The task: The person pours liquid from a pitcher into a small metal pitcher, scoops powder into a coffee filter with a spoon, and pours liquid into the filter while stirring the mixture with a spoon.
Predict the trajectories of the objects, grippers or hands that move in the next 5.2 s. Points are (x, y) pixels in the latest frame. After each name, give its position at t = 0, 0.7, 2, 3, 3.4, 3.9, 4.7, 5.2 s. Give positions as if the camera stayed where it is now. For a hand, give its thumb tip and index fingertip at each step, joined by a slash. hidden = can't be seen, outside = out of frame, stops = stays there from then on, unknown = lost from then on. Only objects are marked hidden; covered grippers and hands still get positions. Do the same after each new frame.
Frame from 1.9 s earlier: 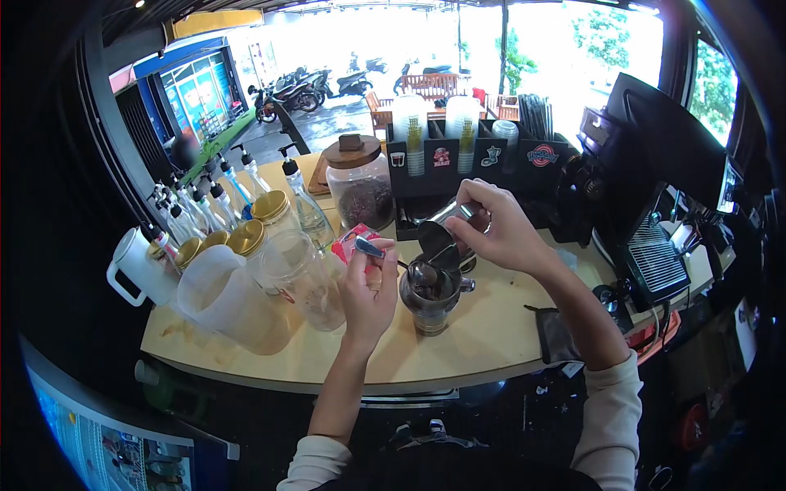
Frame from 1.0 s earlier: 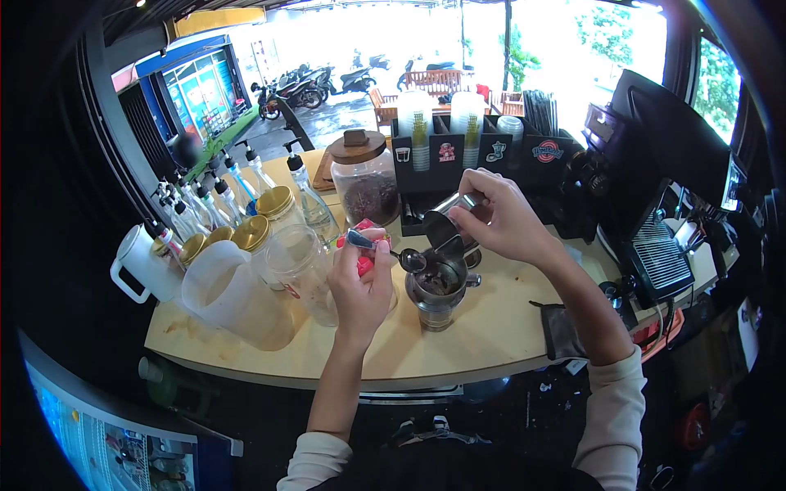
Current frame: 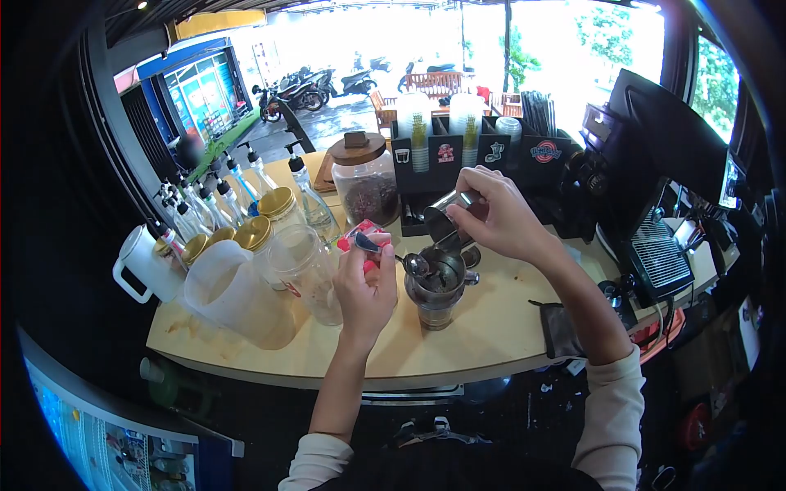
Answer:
small stainless steel pitcher: (453, 220) (483, 227) (507, 256) (358, 372) (315, 363) (312, 363) (313, 348) (349, 357)
metal spoon: (395, 257) (405, 256) (424, 290) stops
large translucent plastic pitcher: (238, 296) (238, 296) (238, 296) (238, 296) (241, 296) (240, 300) (254, 310) (277, 315)
left hand: (389, 248)/(385, 239) (398, 248)/(396, 240) (426, 294)/(432, 277) (218, 339)/(206, 323) (179, 282)/(198, 267) (178, 281)/(193, 267) (194, 283)/(214, 265) (231, 288)/(248, 267)
right hand: (453, 210)/(469, 199) (485, 218)/(501, 208) (535, 229)/(543, 239) (383, 345)/(389, 350) (337, 341)/(346, 352) (334, 343)/(343, 351) (338, 330)/(349, 341) (377, 345)/(387, 356)

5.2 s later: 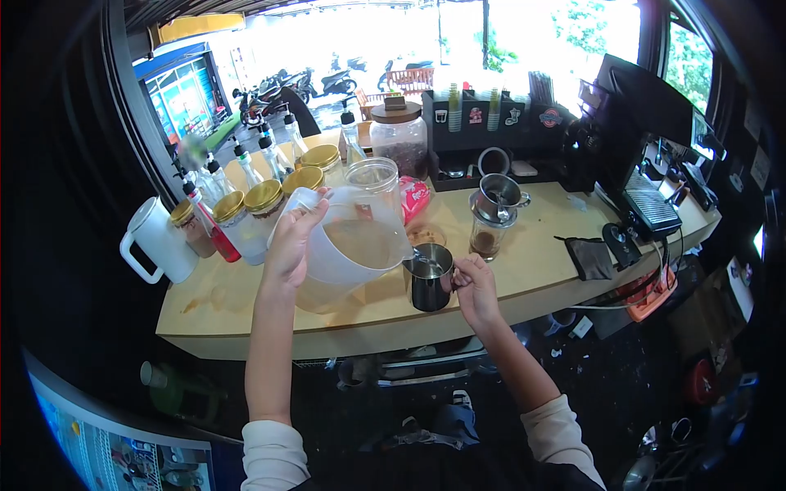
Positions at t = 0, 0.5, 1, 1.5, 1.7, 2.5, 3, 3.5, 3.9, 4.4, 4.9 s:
right hand: (457, 258)/(468, 268) (460, 266)/(471, 273) (463, 271)/(472, 278) (464, 271)/(472, 279) (464, 272)/(473, 280) (464, 274)/(472, 281) (464, 275)/(473, 281) (465, 275)/(474, 282) (465, 275)/(474, 283) (466, 276)/(474, 284) (465, 271)/(471, 279)

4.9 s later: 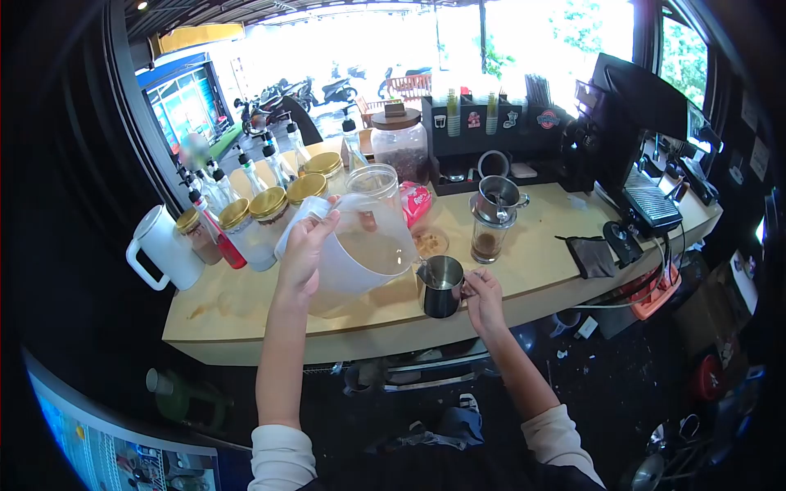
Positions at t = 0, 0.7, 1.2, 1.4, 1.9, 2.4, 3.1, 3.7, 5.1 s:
small stainless steel pitcher: (441, 286) (393, 267) (389, 272) (436, 279) (552, 250) (558, 174) (535, 151) (541, 156) (542, 195)
metal spoon: (500, 205) (500, 205) (500, 205) (500, 205) (500, 205) (493, 199) (486, 180) (491, 182) (477, 186)
large translucent plastic pitcher: (354, 250) (295, 260) (287, 264) stops
left hand: (335, 209)/(337, 198) (231, 229)/(243, 219) (234, 259)/(241, 244) (294, 294)/(264, 282) (475, 245)/(467, 225) (494, 201)/(497, 191) (487, 181)/(489, 175) (491, 182)/(491, 175) (464, 192)/(463, 188)
right hand: (467, 272)/(473, 279) (420, 240)/(432, 248) (418, 244)/(429, 253) (465, 255)/(475, 264) (577, 236)/(585, 243) (569, 160)/(580, 164) (537, 138)/(547, 136) (539, 140)/(552, 140) (557, 180)/(567, 187)

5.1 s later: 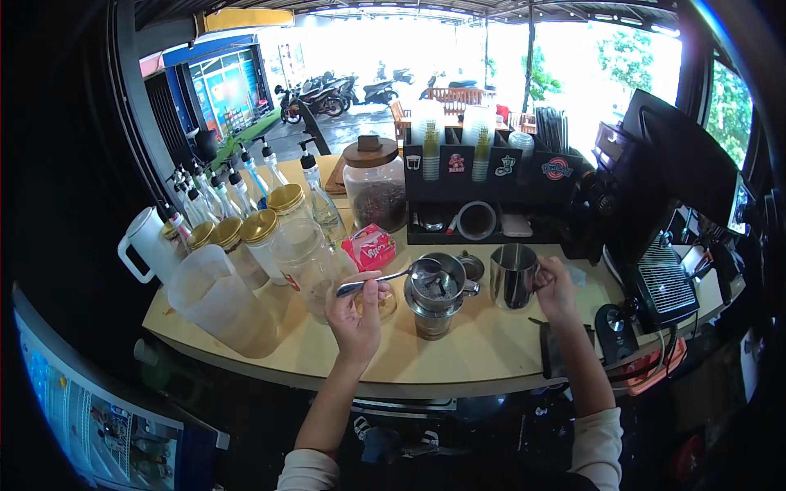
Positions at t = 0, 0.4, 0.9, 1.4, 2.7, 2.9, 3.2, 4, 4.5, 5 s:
small stainless steel pitcher: (513, 275) (506, 290) (502, 291) (501, 292) (494, 287) stops
metal spoon: (391, 276) (386, 284) (374, 289) (406, 321) stops
clear plastic powder jar with red label: (309, 270) (309, 270) (309, 270) (309, 270) (326, 278) (321, 279) (330, 287) stops
left hand: (372, 282)/(376, 274) (371, 292)/(370, 285) (370, 298)/(367, 294) (404, 325)/(404, 313) (329, 315)/(300, 269) (325, 315)/(295, 270) (327, 323)/(303, 275) stops
right hand: (541, 257)/(552, 269) (531, 283)/(541, 296) (530, 284)/(533, 296) (529, 288)/(532, 297) (297, 265)/(296, 260) (301, 260)/(298, 264) (346, 301)/(343, 295) (338, 305)/(327, 292) (337, 307)/(328, 296) (313, 289)/(312, 278)

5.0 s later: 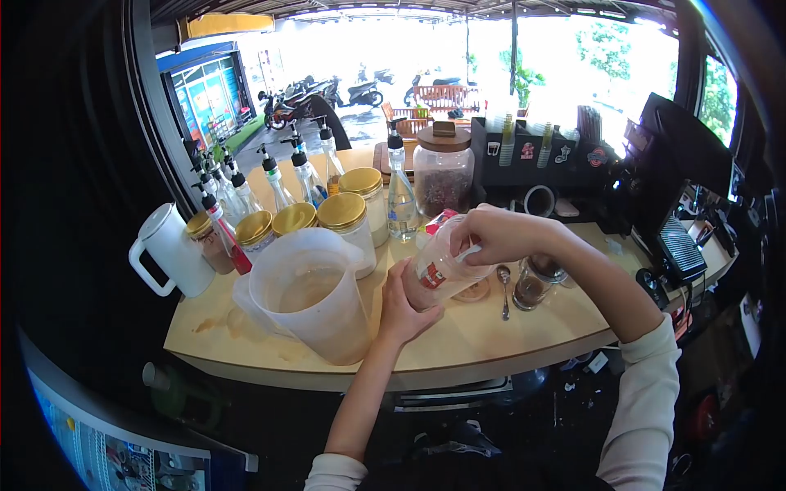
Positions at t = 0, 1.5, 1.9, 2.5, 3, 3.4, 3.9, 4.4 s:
clear plastic powder jar with red label: (446, 263) (418, 254) stops
white plastic scoop: (452, 263) (578, 233) (572, 232) (574, 229) (574, 243) (567, 245) (577, 238) (577, 236)
right hand: (468, 264)/(459, 254) (604, 243)/(601, 233) (599, 239)/(597, 231) (599, 238)/(597, 228) (601, 252)/(599, 242) (596, 257)/(593, 243) (604, 250)/(601, 239) (604, 251)/(601, 236)

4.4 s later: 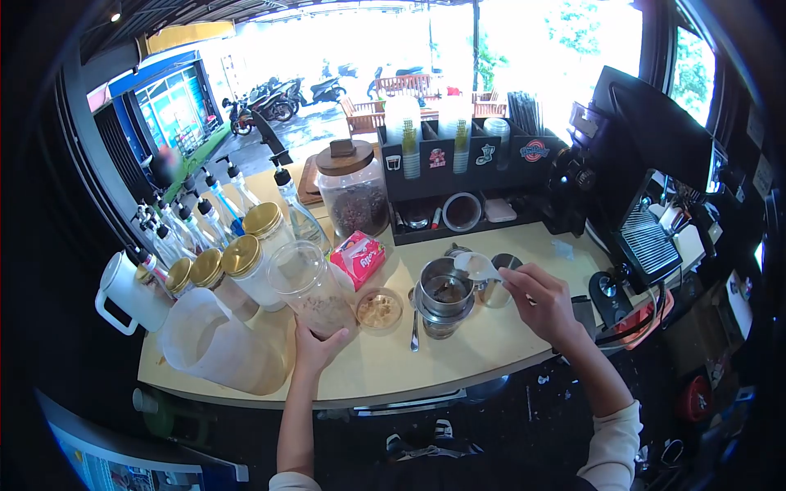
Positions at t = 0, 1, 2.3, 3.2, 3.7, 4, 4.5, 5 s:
small stainless steel pitcher: (499, 280) (499, 280) (500, 281) (510, 259) (500, 246) (499, 242) (497, 242) (492, 242)
white plastic scoop: (478, 266) hidden (325, 303) stops
left hand: (347, 331)/(312, 301) (342, 330)/(297, 298) (466, 312)/(434, 265) stops
right hand: (510, 286)/(503, 271) (314, 270)/(310, 271) (525, 278)/(526, 288) (537, 234)/(548, 240) (518, 221)/(533, 223) (513, 216)/(530, 217) (506, 216)/(527, 214) (500, 215)/(520, 214)

